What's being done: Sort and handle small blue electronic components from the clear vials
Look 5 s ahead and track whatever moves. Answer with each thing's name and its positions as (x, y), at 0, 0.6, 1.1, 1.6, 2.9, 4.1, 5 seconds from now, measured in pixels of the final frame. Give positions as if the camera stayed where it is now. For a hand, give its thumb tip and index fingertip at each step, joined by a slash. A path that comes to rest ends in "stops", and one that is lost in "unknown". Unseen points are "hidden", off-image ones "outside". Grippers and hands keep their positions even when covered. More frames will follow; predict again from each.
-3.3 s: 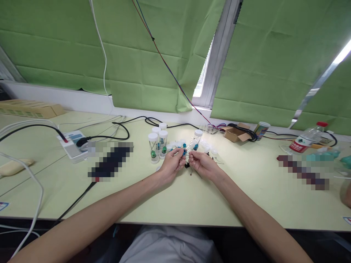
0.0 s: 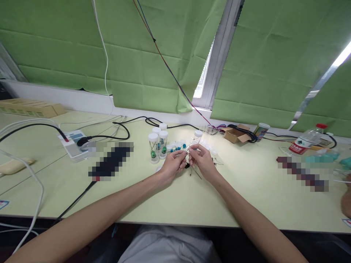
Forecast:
right hand: (189, 149)/(191, 151) (189, 148)/(193, 153) (189, 148)/(194, 154) (189, 148)/(192, 152) (188, 148)/(194, 157) (191, 147)/(188, 154) (189, 148)/(189, 155)

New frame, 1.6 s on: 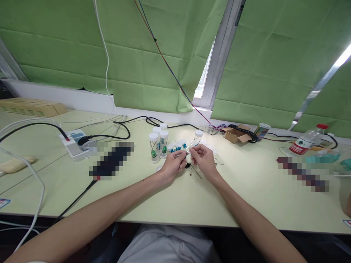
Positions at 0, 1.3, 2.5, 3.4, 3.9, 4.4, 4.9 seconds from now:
left hand: (190, 151)/(187, 156) (189, 150)/(187, 155) (190, 150)/(189, 157) (190, 150)/(189, 157) (189, 150)/(188, 158) (190, 152)/(188, 159) (189, 160)/(189, 155)

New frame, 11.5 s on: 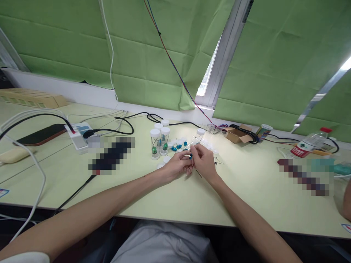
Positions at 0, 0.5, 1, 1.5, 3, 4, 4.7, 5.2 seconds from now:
small blue electronic component with wire leads: (190, 156) (191, 157) (190, 157) (190, 156) (184, 148) stops
left hand: (196, 163)/(196, 158) (196, 163)/(197, 157) (196, 164)/(197, 158) (197, 162)/(195, 157) (187, 152)/(189, 148) (185, 152)/(185, 151) stops
right hand: (191, 146)/(192, 155) (191, 147)/(191, 155) (191, 147)/(191, 155) (191, 147)/(192, 155) (192, 145)/(192, 148) (190, 147)/(191, 151) stops

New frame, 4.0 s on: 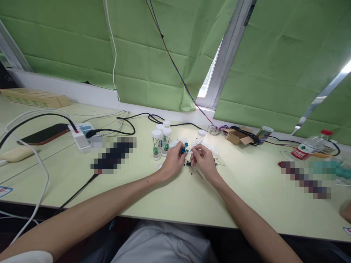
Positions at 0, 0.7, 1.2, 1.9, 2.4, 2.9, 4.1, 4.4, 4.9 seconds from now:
right hand: (191, 148)/(192, 152) (191, 148)/(192, 153) (191, 149)/(191, 154) (189, 150)/(190, 155) (188, 151)/(189, 155) (188, 150)/(188, 155) (188, 150)/(183, 156) stops

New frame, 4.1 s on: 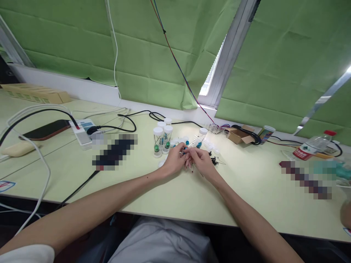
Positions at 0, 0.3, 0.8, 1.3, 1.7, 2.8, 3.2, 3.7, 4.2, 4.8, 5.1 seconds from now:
left hand: (190, 153)/(189, 153) (190, 153)/(189, 152) (190, 155)/(189, 152) (185, 159)/(188, 151) (185, 159)/(188, 151) (189, 155)/(190, 152) (188, 157)/(190, 154) stops

